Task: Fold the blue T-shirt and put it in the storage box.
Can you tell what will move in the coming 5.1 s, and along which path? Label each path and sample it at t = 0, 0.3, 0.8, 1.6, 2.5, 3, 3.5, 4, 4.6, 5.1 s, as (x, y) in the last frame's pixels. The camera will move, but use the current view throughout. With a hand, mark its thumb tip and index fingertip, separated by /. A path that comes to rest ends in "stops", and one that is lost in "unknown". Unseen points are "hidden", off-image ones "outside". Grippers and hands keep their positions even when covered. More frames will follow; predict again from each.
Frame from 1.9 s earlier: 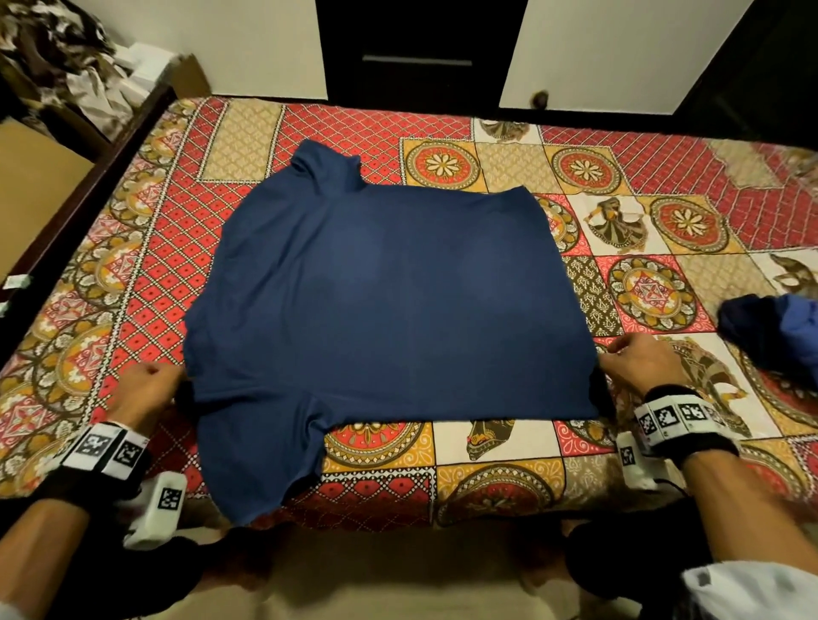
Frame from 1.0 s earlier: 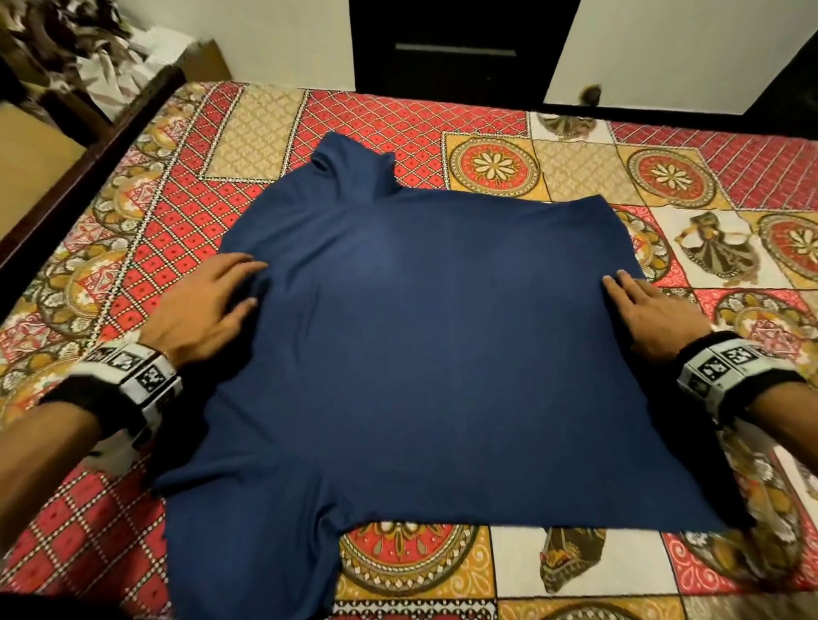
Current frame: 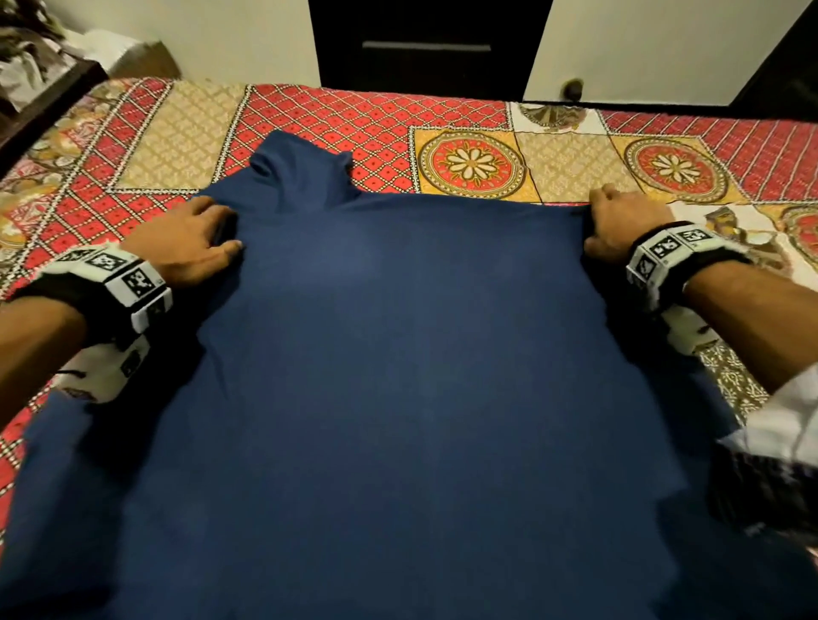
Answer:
navy blue T-shirt: (409, 390) (414, 386) (416, 406) (387, 490) (375, 529) (380, 528) (396, 542) (370, 539) (349, 582) (381, 531)
left hand: (241, 245)/(229, 220) (327, 242)/(342, 199) (334, 209)/(332, 202) (74, 603)/(101, 548) outside outside (114, 572)/(80, 535) outside outside (80, 536)/(37, 469)
right hand: (587, 240)/(601, 199) (589, 224)/(591, 209) (662, 276)/(647, 262) outside/(801, 507) outside outside outside outside/(161, 607) outside outside

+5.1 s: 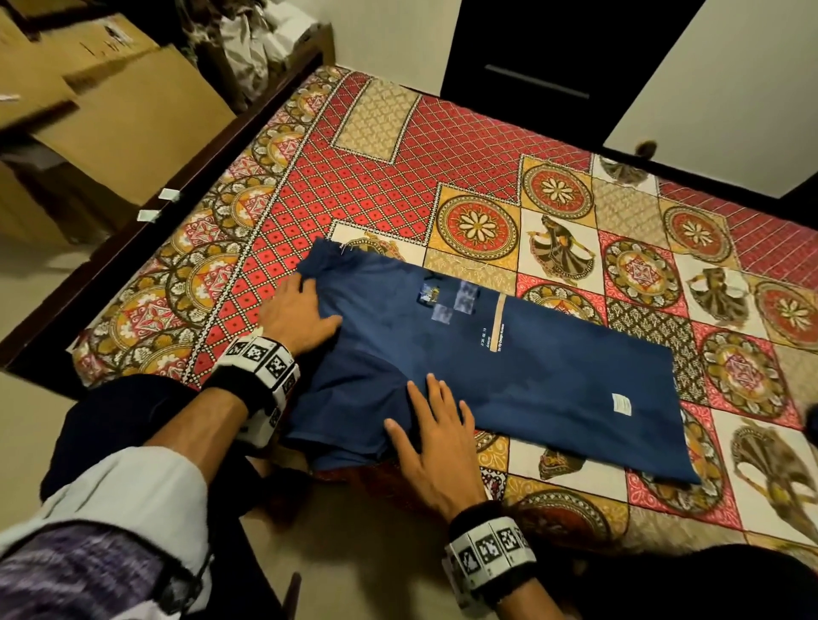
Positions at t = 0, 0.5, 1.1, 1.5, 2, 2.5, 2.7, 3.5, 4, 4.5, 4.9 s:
navy blue T-shirt: (476, 358) (472, 364) (465, 360) (473, 353) (475, 354) (472, 355) (467, 346) (451, 348) (446, 349) (431, 347) (449, 342)
left hand: (340, 315)/(313, 283) (328, 337)/(338, 313) (339, 321)/(351, 322) (352, 295)/(346, 323) (326, 310)/(334, 300) (323, 314)/(328, 298) (368, 330)/(361, 321) (379, 354)/(365, 324) (370, 349)/(362, 315) (359, 325)/(354, 317) (322, 317)/(329, 310)
right hand: (391, 422)/(411, 381) (412, 452)/(393, 415) (398, 451)/(387, 443) (462, 383)/(462, 374) (463, 391)/(476, 367) (451, 398)/(450, 387) (456, 348)/(473, 366) (458, 353)/(466, 331) (446, 310)/(449, 308) (443, 345)/(438, 317) (449, 398)/(447, 353)

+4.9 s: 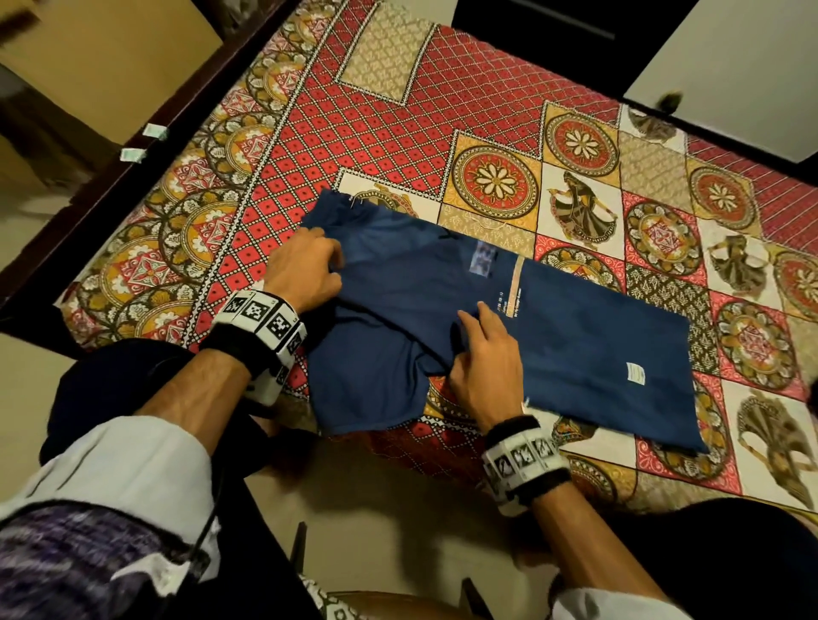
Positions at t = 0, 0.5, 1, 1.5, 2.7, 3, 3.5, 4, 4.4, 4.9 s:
navy blue T-shirt: (467, 307) (477, 322) (479, 322) (490, 309) (458, 304) (524, 306) (502, 317) (507, 322) (512, 322) (495, 319)
left hand: (332, 277)/(338, 269) (333, 292)/(348, 299) (344, 288)/(346, 298) (340, 283)/(345, 268) (439, 365)/(431, 358) (444, 345)/(431, 342) (386, 282)/(376, 262) (430, 274)/(421, 239) (425, 275)/(410, 240) (484, 368)/(482, 318)
right hand: (464, 365)/(463, 318) (406, 430)/(392, 409) (389, 397)/(381, 385) (459, 335)/(472, 322) (448, 250)/(450, 249) (453, 261)/(456, 244) (418, 341)/(450, 298) (429, 373)/(454, 329) (456, 388)/(482, 348) (654, 373)/(690, 389)

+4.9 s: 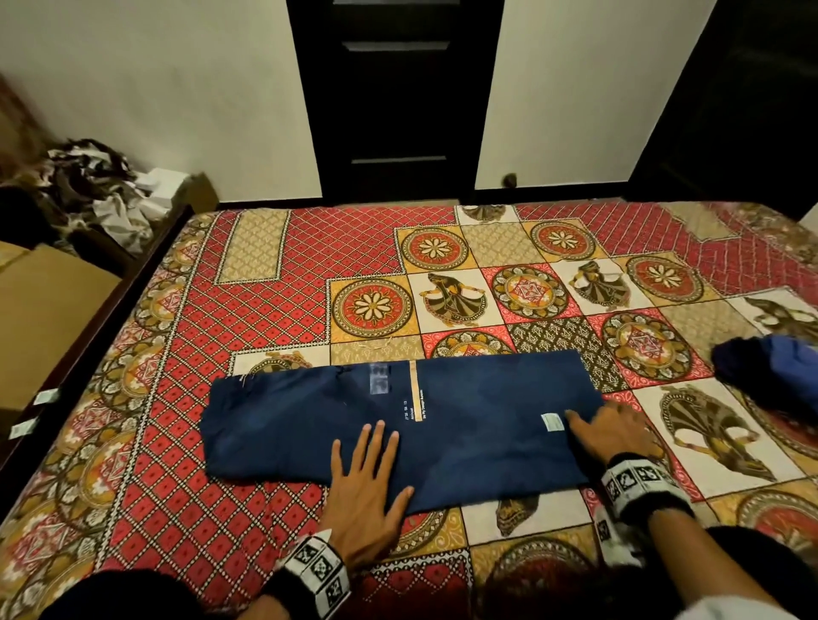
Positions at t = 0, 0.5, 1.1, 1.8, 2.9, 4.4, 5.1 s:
navy blue T-shirt: (409, 428) (409, 430) (324, 415) (299, 432) (312, 437) (635, 502) hidden
left hand: (409, 485)/(392, 435) (415, 474)/(405, 428) (228, 376)/(246, 385) (219, 399)/(198, 382) (265, 424)/(218, 397) (476, 403)/(481, 390) outside
right hand: (570, 413)/(611, 412) (559, 387)/(563, 386) (218, 428)/(233, 401) (339, 469)/(359, 424) (358, 399)/(388, 367) (787, 505)/(763, 465) unknown

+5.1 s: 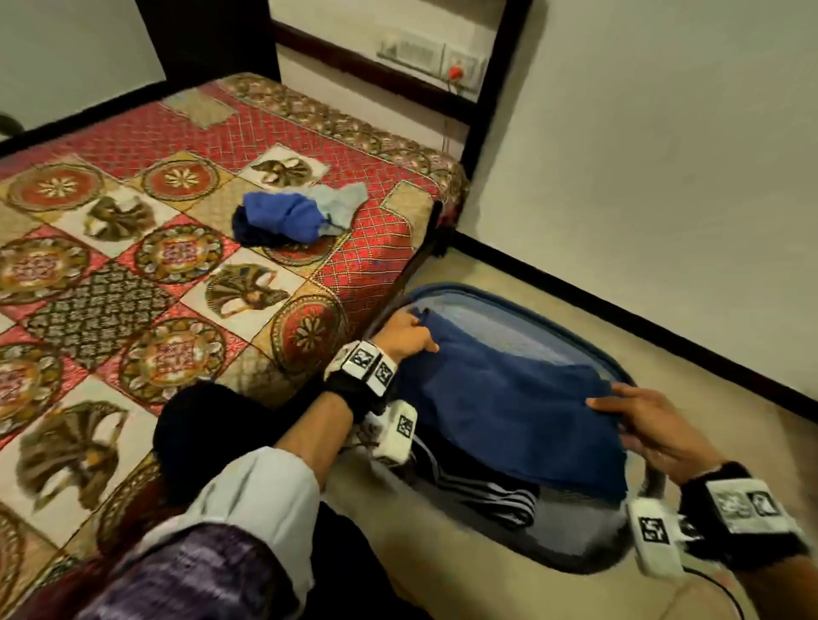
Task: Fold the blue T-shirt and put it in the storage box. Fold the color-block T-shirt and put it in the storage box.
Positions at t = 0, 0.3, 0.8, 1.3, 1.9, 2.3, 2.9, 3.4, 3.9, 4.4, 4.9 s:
navy blue T-shirt: (511, 409) (494, 427) (471, 426) (432, 412) hidden hidden hidden hidden hidden hidden hidden
navy, blue and gray color-block T-shirt: (291, 215) (291, 215) (291, 215) (291, 215) (288, 224) (213, 179) outside outside outside outside hidden
left hand: (433, 354)/(428, 341) (429, 375)/(425, 369) (427, 384)/(422, 375) (365, 264)/(370, 258) (263, 250)/(266, 251) (130, 186)/(177, 204) outside unknown
right hand: (581, 406)/(577, 390) (547, 435)/(544, 426) (523, 444)/(520, 439) (372, 249)/(365, 250) (281, 213)/(277, 202) (159, 88)/(152, 81) outside unknown

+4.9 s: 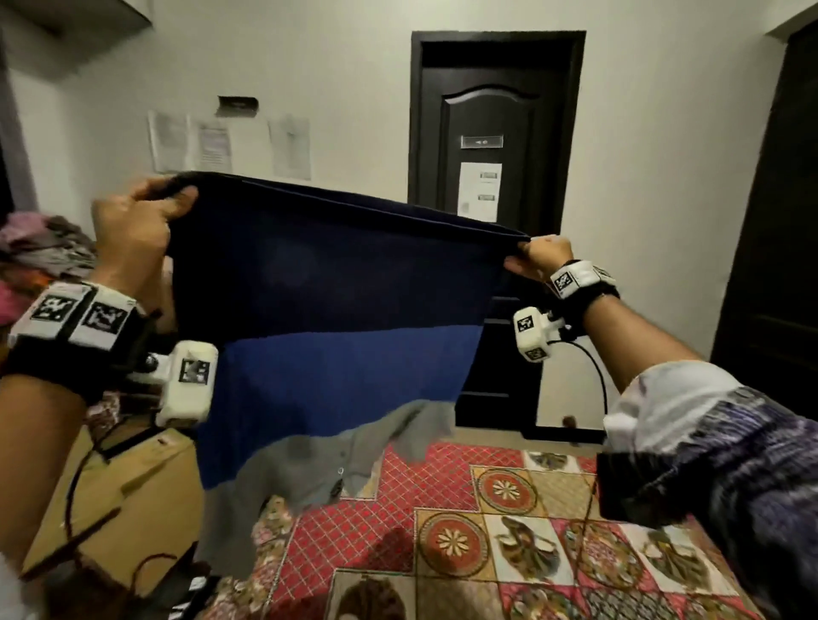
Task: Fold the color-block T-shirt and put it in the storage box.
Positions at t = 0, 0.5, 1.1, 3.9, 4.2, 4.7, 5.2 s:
navy, blue and gray color-block T-shirt: (332, 371) (478, 602) outside (471, 524) outside outside outside
left hand: (198, 187)/(199, 176) outside outside (303, 569)/(319, 558) outside unknown
right hand: (511, 241)/(514, 257) (589, 432)/(587, 431) outside (656, 553)/(659, 549) outside outside outside

